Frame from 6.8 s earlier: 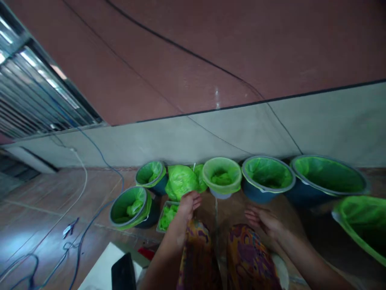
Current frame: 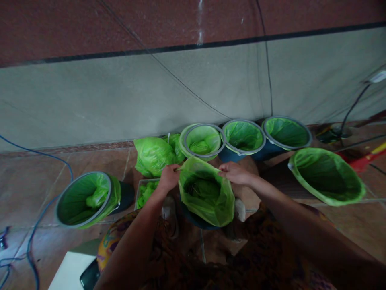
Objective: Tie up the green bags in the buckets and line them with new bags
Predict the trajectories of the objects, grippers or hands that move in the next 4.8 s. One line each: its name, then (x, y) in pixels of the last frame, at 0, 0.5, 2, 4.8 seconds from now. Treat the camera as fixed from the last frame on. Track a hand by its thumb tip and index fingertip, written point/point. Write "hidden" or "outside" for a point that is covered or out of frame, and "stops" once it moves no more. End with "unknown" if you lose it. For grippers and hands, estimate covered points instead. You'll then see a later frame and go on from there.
left hand: (179, 171)/(183, 174) (188, 169)/(193, 169) (193, 175)/(194, 177) (175, 173)/(175, 177)
right hand: (219, 174)/(221, 178) (214, 168)/(214, 170) unknown

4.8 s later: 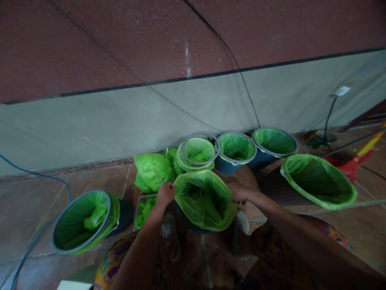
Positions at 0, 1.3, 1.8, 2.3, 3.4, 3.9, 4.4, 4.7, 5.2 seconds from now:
left hand: (173, 187)/(175, 192) (199, 172)/(204, 178) (206, 183)/(208, 187) (208, 183)/(209, 192) (206, 187)/(208, 186) (205, 182)/(209, 180) (201, 175)/(204, 177) (195, 175)/(197, 183) (200, 170)/(200, 179)
right hand: (229, 204)/(228, 201) (199, 167)/(204, 172) (202, 169)/(198, 164) (205, 170)/(204, 167) (207, 189)/(203, 187) (206, 183)/(203, 184) (208, 174)/(207, 180) (213, 176)/(214, 181) (210, 178)/(210, 182)

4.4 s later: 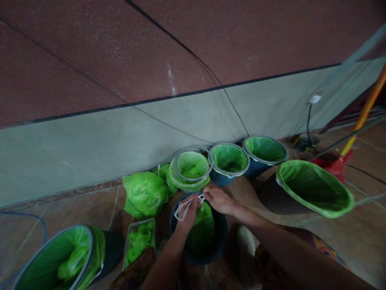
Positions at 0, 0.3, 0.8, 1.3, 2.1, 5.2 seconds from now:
filled green drawstring bag: (201, 227) (199, 226) (199, 225) (200, 225) (199, 227) (134, 181)
left hand: (196, 196)/(200, 197) (190, 197)/(192, 206) (195, 191)/(195, 202) (203, 201)/(204, 203) (198, 204)/(200, 203) (137, 201)/(133, 194)
right hand: (204, 194)/(204, 200) (209, 195)/(211, 201) (207, 198)/(207, 203) (200, 187)/(195, 189) (205, 203)/(202, 205) (147, 172)/(148, 171)

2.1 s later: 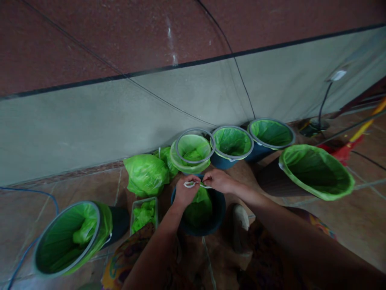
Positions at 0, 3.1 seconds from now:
filled green drawstring bag: (198, 205) (134, 162)
left hand: (199, 184)/(201, 184) (139, 181)/(134, 174)
right hand: (206, 184)/(203, 186) (147, 154)/(148, 152)

